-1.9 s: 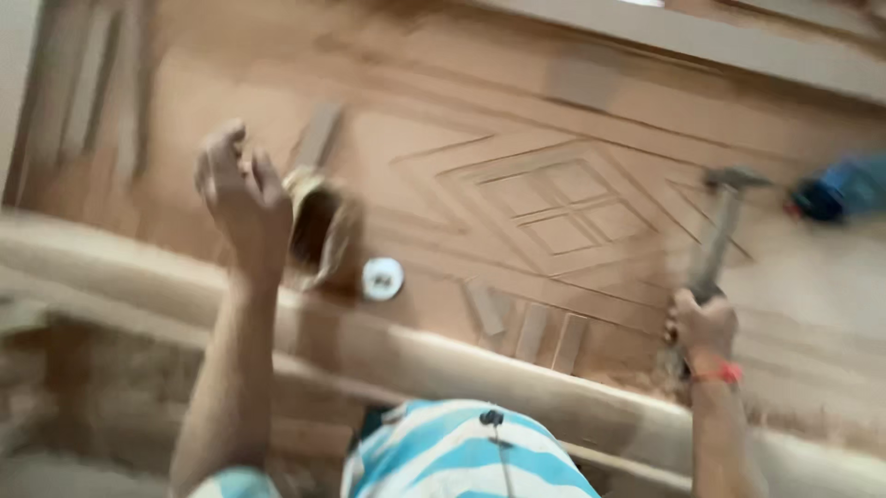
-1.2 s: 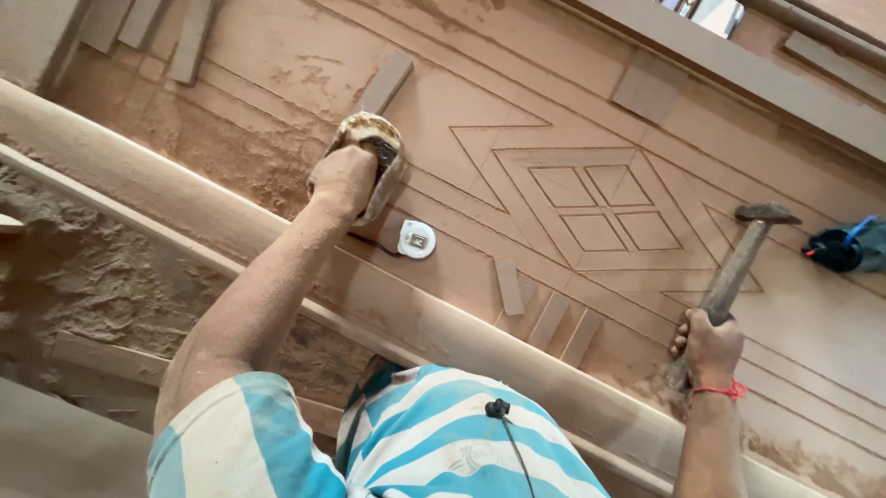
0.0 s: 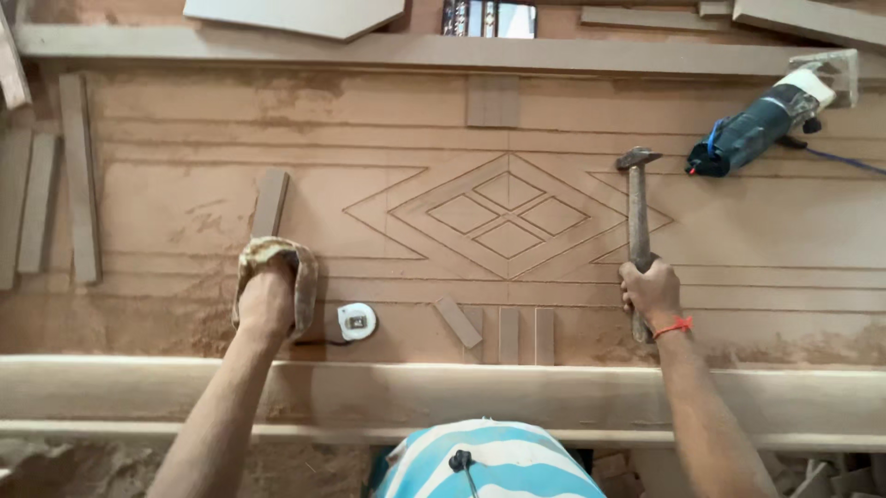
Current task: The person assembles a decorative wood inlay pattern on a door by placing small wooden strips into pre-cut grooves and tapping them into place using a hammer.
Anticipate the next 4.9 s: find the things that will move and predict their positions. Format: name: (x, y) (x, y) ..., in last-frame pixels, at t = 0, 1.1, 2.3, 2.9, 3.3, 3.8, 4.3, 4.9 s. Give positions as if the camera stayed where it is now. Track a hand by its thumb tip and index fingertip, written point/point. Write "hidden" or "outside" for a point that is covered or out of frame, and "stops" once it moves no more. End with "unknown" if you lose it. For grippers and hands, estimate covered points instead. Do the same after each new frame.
hammer with wooden handle: (638, 221) (522, 191) (508, 154) (508, 167) (577, 216) (586, 231) (588, 254) (587, 244)
plastic tub of nails: (277, 284) (263, 315) (263, 315) (263, 315) (263, 315) (258, 309) (258, 311) (251, 312)
left hand: (285, 283)/(282, 275) (463, 119)/(462, 114) (451, 129)/(452, 89) (451, 131)/(448, 91) (450, 177)/(447, 137) (247, 330)/(251, 324) (263, 303)/(267, 297) (256, 312)/(252, 312)
right hand: (625, 265)/(626, 277) (524, 233)/(530, 238) (515, 201)/(524, 200) (519, 207)/(532, 200) (565, 254)/(571, 266) (574, 276)/(575, 282) (571, 293)/(575, 302) (573, 280)/(574, 292)

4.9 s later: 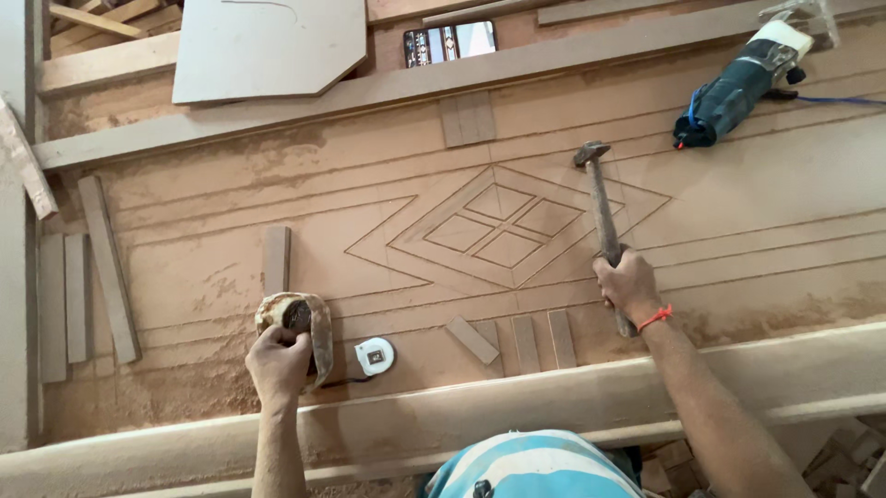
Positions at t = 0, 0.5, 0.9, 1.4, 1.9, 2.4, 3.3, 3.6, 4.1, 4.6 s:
hammer with wooden handle: (605, 221) (590, 210) (505, 164) (486, 151) (481, 149) (482, 143) (551, 202) (603, 250) (589, 269) (602, 265)
plastic tub of nails: (296, 336) (287, 353) (287, 353) (287, 353) (287, 353) (287, 353) (287, 353) (287, 353) (291, 354) (295, 354)
left hand: (300, 335)/(296, 336) (309, 252)/(307, 250) (440, 108)/(439, 105) (439, 106)/(438, 104) (437, 108)/(436, 107) (429, 128)/(430, 121) (424, 151)/(430, 150) (433, 319)/(430, 308) (282, 360)/(284, 353) (297, 345)/(293, 334)
right hand: (598, 259)/(601, 271) (584, 249)/(590, 258) (514, 206)/(522, 215) (493, 181)/(505, 181) (494, 180)/(504, 179) (496, 173)/(505, 176) (553, 245)/(560, 256) (595, 298)/(597, 308) (588, 311)/(591, 324) (599, 307)/(605, 322)

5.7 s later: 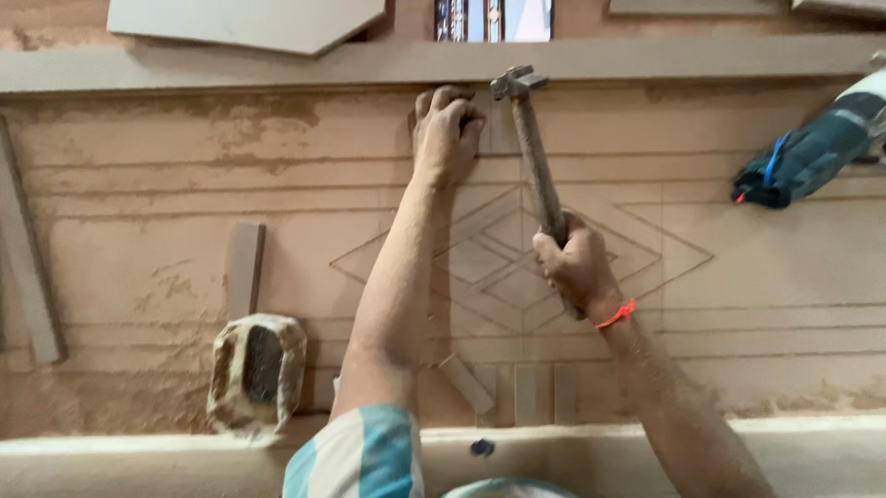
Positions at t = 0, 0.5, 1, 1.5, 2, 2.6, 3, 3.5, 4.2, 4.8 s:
hammer with wooden handle: (539, 173) (582, 162) (540, 180) (650, 240) (620, 230) (607, 227) (617, 224) (651, 214) (644, 242) (644, 242)
short wooden strip: (467, 383) (467, 383) (467, 383) (467, 383) (467, 383) (467, 383) (467, 383) (487, 366) (579, 310) (550, 144)
short wooden strip: (501, 125) (501, 125) (501, 125) (496, 114) (528, 110) (521, 106) (518, 126) stops
left hand: (479, 126)/(478, 122) (461, 113)/(470, 100) (454, 108)/(466, 96) (507, 153)/(504, 110) (542, 141)/(554, 128) (556, 143)/(550, 128) (514, 183)/(520, 155) (517, 398)/(488, 349) (540, 313)/(527, 285) (444, 259)/(438, 259)
right hand: (539, 238)/(542, 241) (565, 238)/(571, 238) (555, 226)/(559, 223) (642, 289)/(646, 305) (639, 287)/(640, 287) (637, 285)/(637, 284) (638, 288)/(639, 290) (661, 278)/(658, 290) (571, 337)/(582, 304) (533, 178)/(567, 132)

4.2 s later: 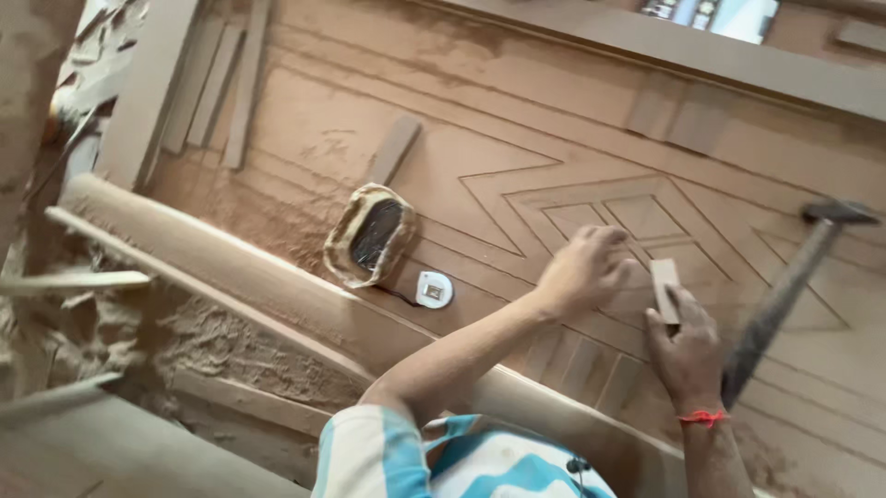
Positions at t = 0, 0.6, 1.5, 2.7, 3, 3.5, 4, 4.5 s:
hammer with wooden handle: (775, 304) (775, 304) (775, 304) (775, 304) (755, 264) (743, 243) (724, 241) (707, 248)
plastic tub of nails: (370, 237) (370, 237) (370, 237) (370, 237) (326, 245) (322, 243) (338, 251) (371, 245)
short wooden strip: (666, 289) (694, 121) (699, 104) (658, 105) stops
medium-length wooden slat: (395, 149) (395, 149) (395, 149) (395, 149) (395, 149) (395, 149) (328, 163) (336, 167)
left hand: (625, 265)/(621, 238) (549, 197)/(543, 195) (545, 195)/(539, 192) (385, 232)/(388, 227) (345, 227)/(350, 227) (353, 235)/(321, 230) (367, 246)/(350, 234) (393, 262)/(386, 268)
right hand: (648, 307)/(671, 281) (663, 152)/(716, 111) (681, 133)/(696, 110) (716, 266)/(733, 261) (701, 314)/(732, 304) (697, 298)/(727, 291) (690, 290)/(730, 275) (678, 297)/(718, 283)

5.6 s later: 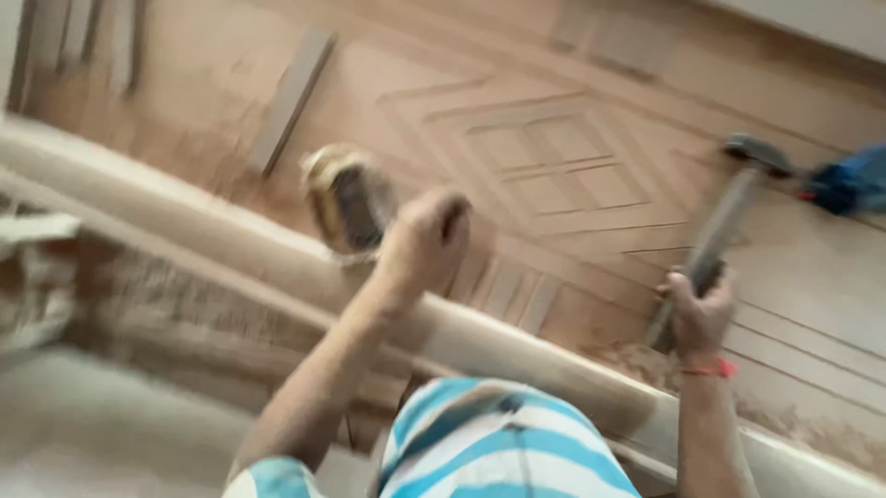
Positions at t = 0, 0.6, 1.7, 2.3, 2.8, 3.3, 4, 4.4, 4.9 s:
hammer with wooden handle: (717, 235) (720, 233) (715, 231) (732, 224) (740, 121) (711, 110) (720, 145) (713, 107) (765, 63)
short wooden strip: (653, 50) (653, 50) (653, 50) (653, 50) (670, 36) (671, 33) (676, 26) (678, 21) (673, 19)
left hand: (463, 223)/(464, 216) (364, 196)/(368, 202) (367, 209)/(367, 209) (515, 109)/(520, 103) (680, 14)/(682, 8) (677, 11)/(675, 11) (655, 67)/(666, 42) (656, 65)/(666, 36) (652, 62)/(656, 49)
right hand: (677, 275)/(702, 263) (685, 267)/(707, 256) (680, 266)/(702, 257) (686, 284)/(683, 279) (697, 196)/(703, 193) (692, 186)/(707, 183) (688, 215)/(693, 220) (698, 162)/(675, 157) (696, 154)/(705, 157)

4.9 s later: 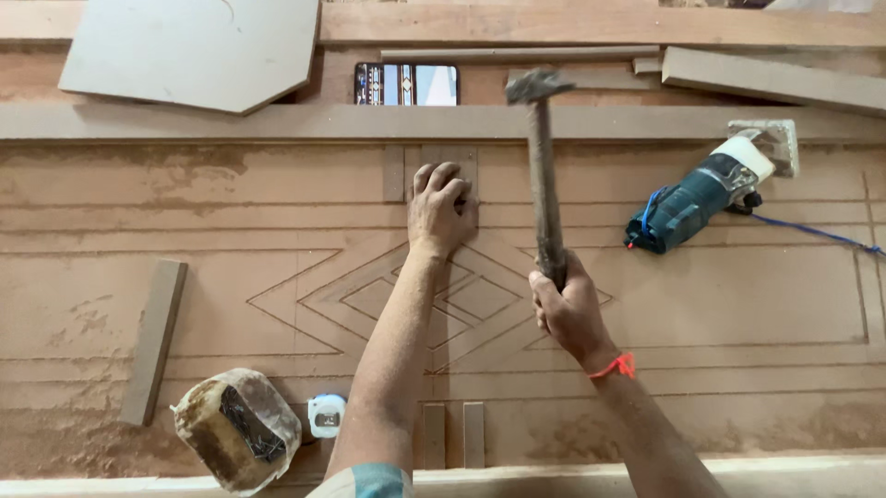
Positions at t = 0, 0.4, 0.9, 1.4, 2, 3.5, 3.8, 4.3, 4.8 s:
hammer with wooden handle: (545, 194) (549, 198) (511, 218) (540, 266) (571, 311) (569, 293) (557, 272) (581, 309) (573, 298)
plastic tub of nails: (237, 430) (237, 430) (237, 430) (237, 430) (254, 444) (244, 385) (231, 423) (255, 445) (274, 471)
short wooden strip: (468, 172) (466, 170) (466, 180) (469, 207) stops
left hand: (468, 201)/(466, 191) (468, 197)/(463, 192) (461, 206)/(451, 180) (460, 231)/(437, 190) (248, 435)/(246, 423) (247, 383)/(250, 380) (240, 431)/(247, 429) (280, 451)/(270, 455) (344, 363)/(343, 366)
right hand: (533, 273)/(541, 270) (537, 281)/(544, 279) (527, 279)/(541, 273) (548, 322)/(559, 309) (571, 373)/(577, 380) (565, 347)/(572, 354) (555, 330)/(560, 334) (581, 372)/(584, 374) (578, 363)/(582, 363)

